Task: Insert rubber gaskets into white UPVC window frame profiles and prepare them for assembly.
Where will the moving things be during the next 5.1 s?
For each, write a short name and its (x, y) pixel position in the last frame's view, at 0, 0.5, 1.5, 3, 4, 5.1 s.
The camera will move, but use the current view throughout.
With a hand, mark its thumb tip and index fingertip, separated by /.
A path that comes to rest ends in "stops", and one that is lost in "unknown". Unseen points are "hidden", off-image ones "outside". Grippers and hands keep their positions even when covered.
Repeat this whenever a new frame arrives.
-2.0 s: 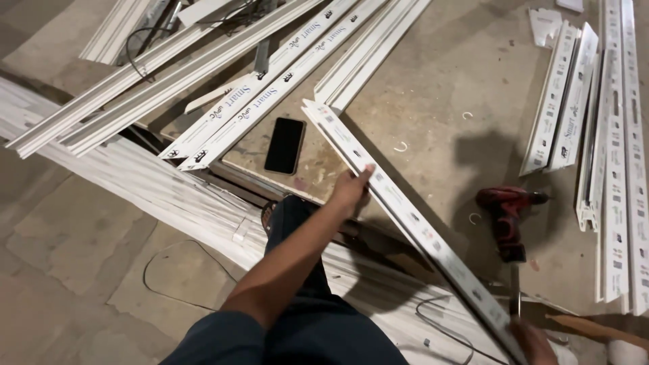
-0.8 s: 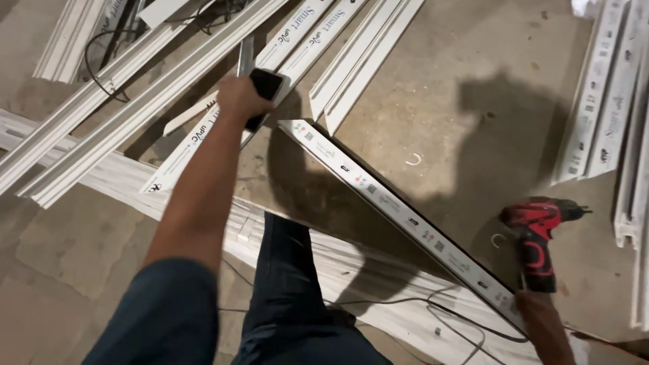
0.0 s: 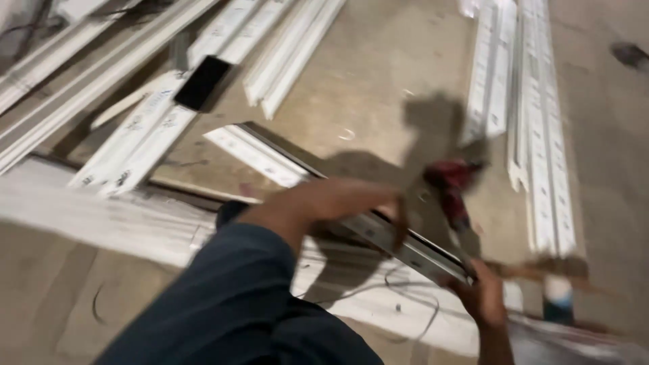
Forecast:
white UPVC profile: (345, 208) (313, 259) (313, 326) (312, 328) (324, 329) (329, 318)
metal utility knife: (467, 255) (496, 346) (459, 311) (435, 319) outside (477, 344)
gray gasket strip: (431, 309) (415, 327) (451, 342) (397, 309) (438, 309) (412, 293)
left hand: (377, 232)/(374, 228) (363, 315)/(366, 307) outside/(394, 348) outside/(386, 336) outside/(387, 337) (382, 315)/(361, 305)
right hand: (446, 279)/(458, 263) (483, 347)/(463, 330) (451, 335)/(438, 332) (472, 336)/(463, 331) outside (461, 340)/(450, 336)

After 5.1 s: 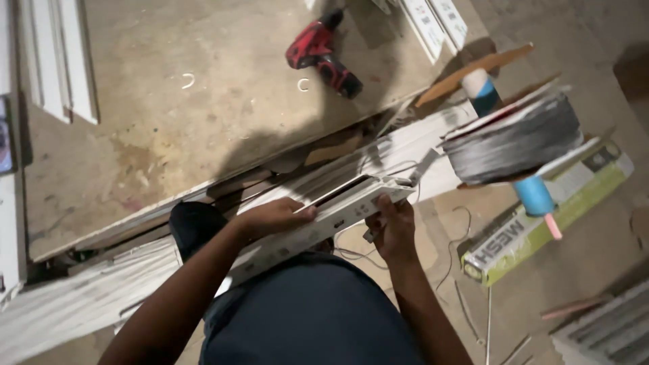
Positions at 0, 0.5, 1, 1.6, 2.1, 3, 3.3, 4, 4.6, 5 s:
white UPVC profile: (269, 253) (308, 191) (338, 176) (366, 162) (363, 161) (377, 164) (382, 168) (408, 166) outside (262, 60)
metal utility knife: (404, 191) (455, 216) (466, 234) (477, 250) (481, 246) (490, 248) (490, 245) (537, 266) (395, 103) (495, 189)
gray gasket strip: (350, 182) (310, 151) (151, 69) (252, 134) (242, 128) (235, 116) (237, 130) (266, 49) outside (389, 125)
left hand: (314, 221)/(304, 223) (319, 212)/(304, 171) (172, 89)/(167, 85) (303, 132)/(303, 132) (291, 125)/(293, 137) (292, 129)/(290, 140) (292, 127)/(293, 129) (372, 192)/(383, 133) (422, 32)/outside outside/(238, 1)
right hand: (388, 196)/(381, 199) (450, 192)/(440, 198) unknown

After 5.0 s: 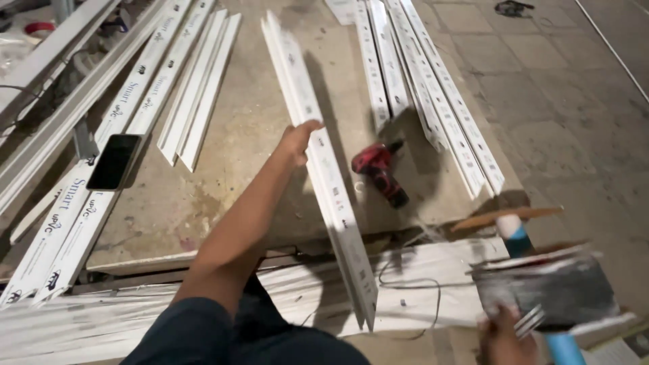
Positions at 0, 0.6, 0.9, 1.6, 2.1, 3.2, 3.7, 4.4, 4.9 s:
white UPVC profile: (322, 167) (274, 162) (274, 162) (274, 162) (274, 162) (285, 155) (289, 161) stops
metal utility knife: (525, 322) (451, 338) (410, 346) (434, 316) (368, 297) (390, 288) (379, 291) (363, 276) (362, 277)
gray gasket strip: (435, 247) (434, 359) (378, 297) (366, 278) (346, 293) (347, 273) (359, 323) (349, 300) (349, 297)
left hand: (319, 121)/(314, 124) (344, 193)/(344, 202) (356, 236)/(366, 248) (362, 276)/(372, 284) (343, 309)/(345, 311) (350, 241)/(350, 237) (340, 233)/(349, 238) stops
right hand: (502, 292)/(485, 290) (450, 350)/(441, 345) (398, 358)/outside (411, 322)/(406, 315) (347, 299)/(348, 305) (372, 288)/(371, 296) (369, 290)/(373, 289) (351, 286)/(359, 284) (345, 283)/(347, 287)

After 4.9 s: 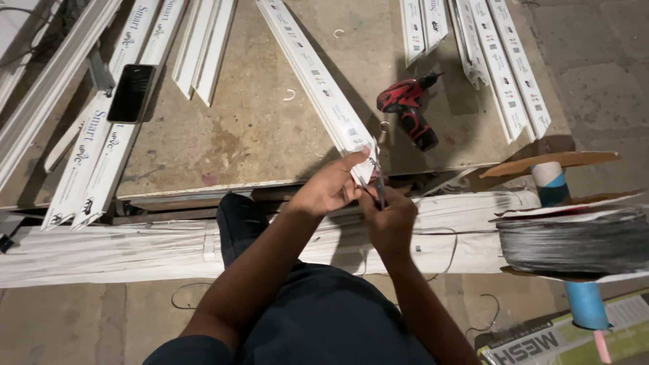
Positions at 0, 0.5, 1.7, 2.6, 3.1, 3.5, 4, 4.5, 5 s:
white UPVC profile: (318, 86) (313, 88) (316, 117) (342, 144) (353, 152) (354, 158) (326, 153) (269, 160) (271, 164)
metal utility knife: (380, 189) (387, 189) (373, 207) (403, 251) (420, 264) (422, 261) (442, 232) (395, 175) (401, 195)
gray gasket strip: (365, 213) (355, 221) (354, 237) (363, 221) (372, 212) (371, 213) (354, 210) (323, 192) (352, 202)
left hand: (364, 152)/(374, 160) (354, 155)/(366, 168) (316, 143)/(328, 156) (325, 118)/(326, 122) (339, 132)/(337, 134) (338, 137)/(337, 140) (304, 157)/(301, 157) (248, 167)/(245, 172) (239, 148)/(229, 146)
right hand: (363, 193)/(365, 197) (362, 191)/(365, 187) (363, 195)/(358, 200) (397, 240)/(393, 250) (416, 253)/(405, 254) (415, 255)/(405, 256) (433, 239)/(431, 240) (390, 179)/(393, 191) (387, 187)/(393, 183)

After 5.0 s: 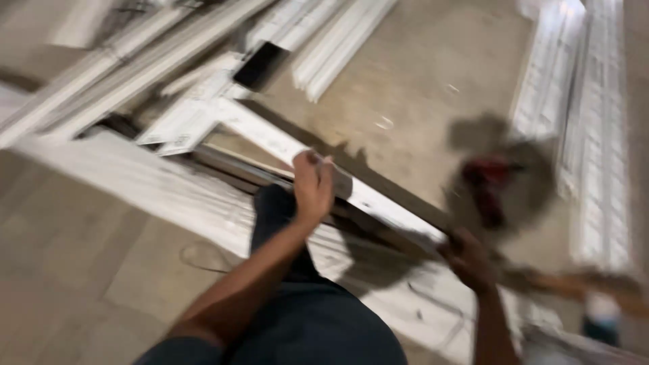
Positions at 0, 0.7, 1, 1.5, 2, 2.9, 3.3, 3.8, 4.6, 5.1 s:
white UPVC profile: (340, 182) (314, 193) (316, 200) (319, 200) (321, 203) (310, 191) hidden hidden (427, 182) (429, 181)
metal utility knife: (446, 260) (446, 292) (416, 243) (485, 322) (435, 298) (423, 281) hidden hidden (424, 315) (423, 317)
gray gasket strip: (396, 247) (435, 280) (451, 289) (452, 263) (452, 263) (422, 228) (341, 107) (289, 185) (411, 267) (416, 267)
left hand: (328, 160)/(317, 154) (376, 268)/(380, 258) (385, 289)/(405, 240) (385, 277)/(394, 257) (385, 275)/(396, 254) (401, 247)/(389, 253) (322, 126)/(321, 127) (327, 214)/(319, 206) (414, 253)/(404, 254) (423, 242)/(407, 246)
right hand: (438, 248)/(445, 246) (452, 267)/(428, 275) (427, 254)/(423, 247) (479, 323)/(469, 319) (430, 300)/(422, 306) (398, 284)/(414, 283) unknown

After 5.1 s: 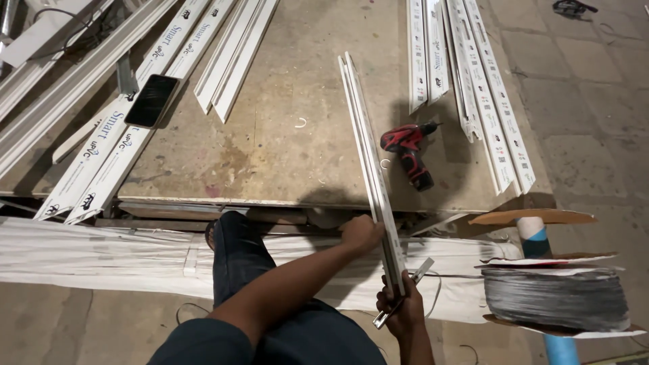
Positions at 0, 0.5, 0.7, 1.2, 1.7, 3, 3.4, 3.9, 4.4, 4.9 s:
white UPVC profile: (372, 167) (373, 165) (366, 165) (371, 161) (370, 163) (348, 128) (288, 59) stops
metal utility knife: (404, 292) (405, 289) (392, 293) (401, 281) (402, 288) (379, 211) (330, 110) (415, 97) (341, 148) (354, 238)
gray gasket strip: (385, 248) (386, 249) (385, 249) (382, 249) (382, 248) (337, 237) (301, 239) (324, 171) (295, 199) (330, 231)
white UPVC profile: (417, 51) (417, 51) (417, 51) (417, 51) (417, 51) (417, 51) (417, 51) (401, 24) (346, 66) (333, 117)
left hand: (385, 223)/(373, 232) (384, 220)/(374, 229) (380, 222)/(372, 227) (382, 224)/(373, 226) (379, 213)/(370, 222) (323, 214)/(331, 247) (312, 200)/(307, 201) (315, 171)/(305, 174) (310, 171)/(302, 174) (325, 247)/(321, 242)
right hand: (407, 270)/(387, 278) (410, 267)/(389, 276) (407, 265)/(387, 270) (405, 258)/(386, 268) (405, 266)/(385, 274) (361, 220)/(354, 231) (322, 108)/(327, 117) (408, 97)/(426, 94) (339, 155)/(353, 157) (345, 226)/(335, 237)

